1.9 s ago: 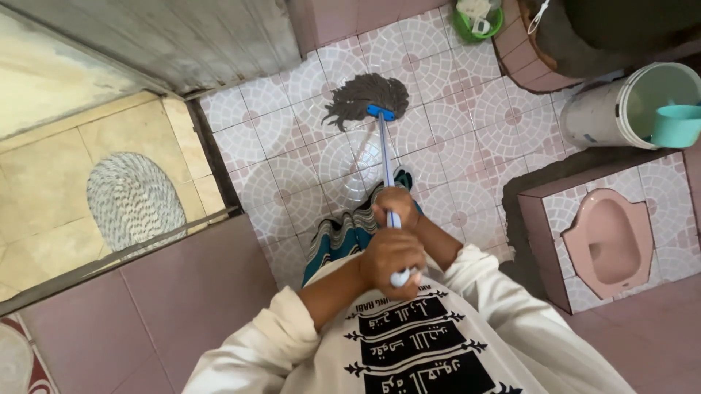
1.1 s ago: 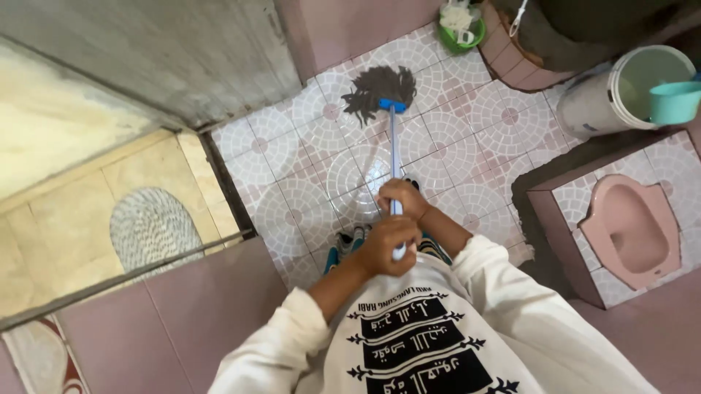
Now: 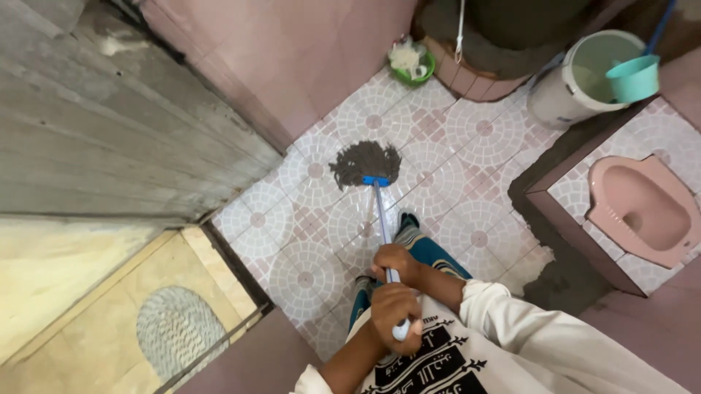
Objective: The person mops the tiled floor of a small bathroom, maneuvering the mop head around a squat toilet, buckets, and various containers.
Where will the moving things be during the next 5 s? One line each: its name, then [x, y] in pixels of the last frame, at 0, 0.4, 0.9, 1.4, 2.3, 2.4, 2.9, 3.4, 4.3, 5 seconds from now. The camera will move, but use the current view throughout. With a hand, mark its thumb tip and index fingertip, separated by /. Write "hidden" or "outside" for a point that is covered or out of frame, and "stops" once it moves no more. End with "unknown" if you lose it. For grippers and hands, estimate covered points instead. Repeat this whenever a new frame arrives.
string mop with blue handle: [376, 185] [387, 187] [385, 172] [363, 198] [350, 157] [339, 180] [315, 257] [301, 327] outside outside
left hand: [419, 323]/[413, 318] [422, 299]/[412, 300] [414, 317]/[408, 318] [410, 334]/[401, 331] [386, 291]/[383, 291] [395, 309]/[391, 311] [398, 374]/[389, 374] outside outside outside
right hand: [372, 267]/[383, 269] [372, 246]/[383, 250] [373, 260]/[385, 263] [366, 282]/[378, 283] [349, 257]/[364, 256] [349, 271]/[366, 270] [347, 326]/[362, 328] [322, 381]/[336, 373] outside outside

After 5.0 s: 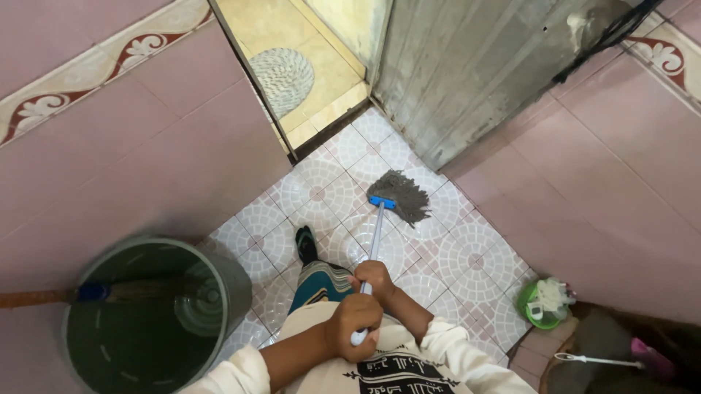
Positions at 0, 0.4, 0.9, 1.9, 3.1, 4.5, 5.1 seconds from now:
string mop with blue handle: [381, 207] [401, 171] [369, 189] [381, 63] [449, 202] [404, 229] [397, 253]
left hand: [372, 335]/[364, 330] [390, 306]/[384, 303] [353, 327]/[349, 324] [350, 204]/[349, 196] [366, 299]/[360, 287] [338, 254]/[338, 250] [328, 271]/[327, 264]
right hand: [349, 275]/[363, 283] [368, 254]/[379, 260] [334, 273]/[347, 278] [346, 168]/[354, 174] [380, 246]/[372, 256] [351, 234]/[351, 244] [347, 254]/[342, 264]

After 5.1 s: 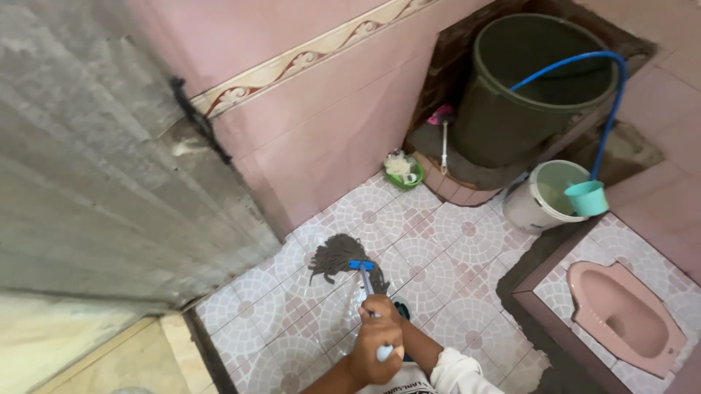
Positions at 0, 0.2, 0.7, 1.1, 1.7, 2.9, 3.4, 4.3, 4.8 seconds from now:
string mop with blue handle: [363, 268] [351, 280] [398, 216] [399, 227] [430, 172] [402, 161] [417, 169] [435, 156] [423, 188]
left hand: [397, 351]/[390, 353] [406, 346]/[398, 347] [412, 332]/[401, 329] [414, 326]/[415, 321] [437, 256]/[447, 250] [384, 209]/[395, 207] [392, 236]/[390, 237] [394, 237]/[403, 230] [379, 278]/[403, 276]
right hand: [358, 311]/[368, 316] [361, 309]/[363, 310] [377, 262]/[386, 272] [381, 309]/[384, 293] [415, 252]/[409, 242] [368, 201]/[373, 203] [371, 216]/[375, 227] [375, 224]/[392, 214] [372, 252]/[391, 250]

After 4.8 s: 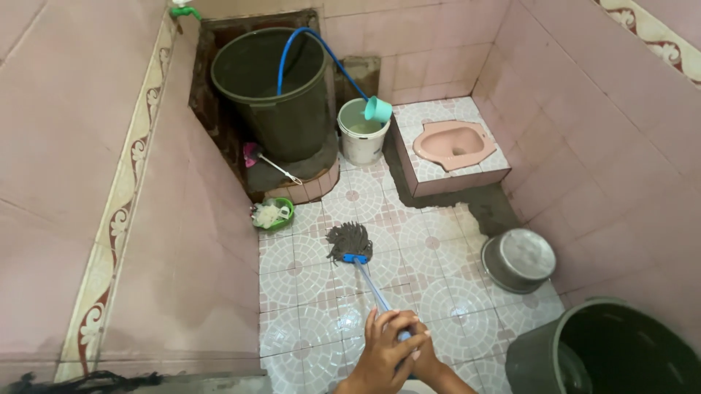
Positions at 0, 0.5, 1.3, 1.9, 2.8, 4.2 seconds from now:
string mop with blue handle: [356, 262] [375, 272] [404, 244] [396, 222] [406, 259] [356, 265]
left hand: [414, 357]/[424, 334] [457, 336]/[458, 313] [502, 325]/[489, 288] [463, 276]/[459, 263] [481, 322]/[468, 292] [397, 364]/[387, 324]
right hand: [385, 343]/[393, 323] [420, 317]/[423, 311] [455, 306]/[452, 301] [421, 281]/[419, 271] [437, 321]/[429, 310] [367, 347]/[366, 332]

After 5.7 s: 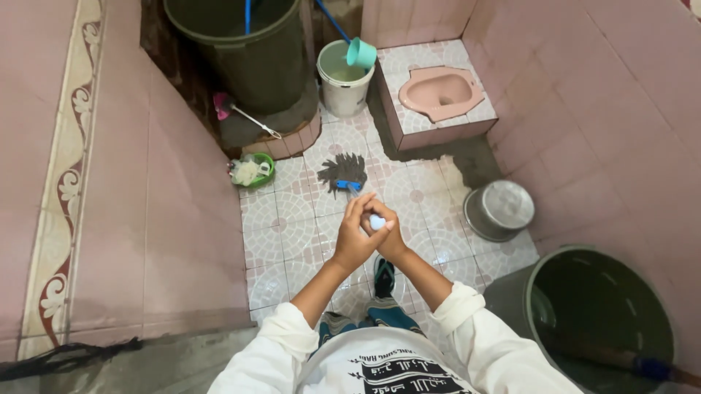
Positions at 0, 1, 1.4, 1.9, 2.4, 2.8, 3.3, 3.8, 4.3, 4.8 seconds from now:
string mop with blue handle: [349, 187] [358, 120] [357, 151] [370, 190] [392, 141] [389, 115] [364, 149] [362, 161] [369, 188] [388, 248]
left hand: [390, 227]/[372, 195] [393, 194]/[379, 168] [392, 243]/[377, 210] [399, 264]/[394, 232] [417, 211]/[412, 186] [414, 187]/[404, 163] [386, 229]/[382, 195] [351, 227]/[352, 204] [368, 279]/[369, 251] [364, 349]/[372, 317]
right hand: [363, 219]/[362, 218] [374, 187]/[373, 183] [370, 233]/[370, 232] [374, 252]/[376, 244] [392, 203]/[393, 197] [393, 185]/[393, 184] [363, 225]/[360, 219] [335, 221]/[339, 220] [349, 267]/[350, 265] [346, 328]/[351, 324]

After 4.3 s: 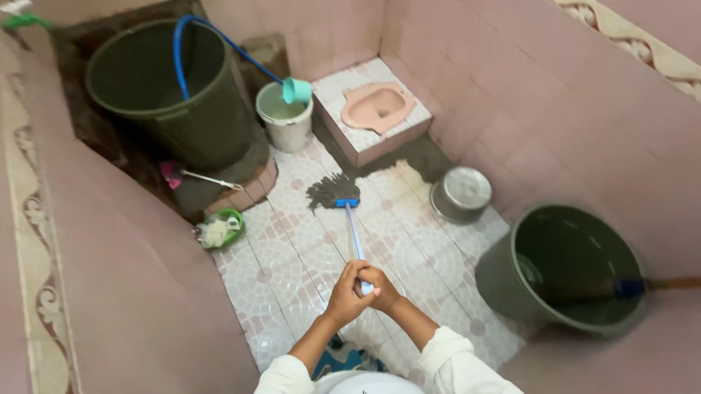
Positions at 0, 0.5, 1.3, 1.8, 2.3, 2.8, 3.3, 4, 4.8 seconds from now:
string mop with blue handle: [347, 206] [387, 256] [402, 213] [392, 242] [392, 237] [385, 203] [351, 235] [335, 176] [331, 154]
left hand: [377, 292]/[368, 266] [401, 361]/[397, 327] [392, 301]/[390, 273] [398, 329]/[413, 298] [425, 330]/[425, 321] [397, 281]/[395, 274] [394, 338]/[404, 311] [389, 267]/[378, 247] [412, 215]/[406, 201]
right hand: [354, 288]/[354, 286] [374, 349]/[376, 343] [373, 291]/[367, 283] [418, 332]/[429, 342] [413, 332]/[423, 340] [379, 289]/[391, 292] [401, 349]/[415, 348] [361, 272]/[356, 268] [389, 233]/[383, 228]

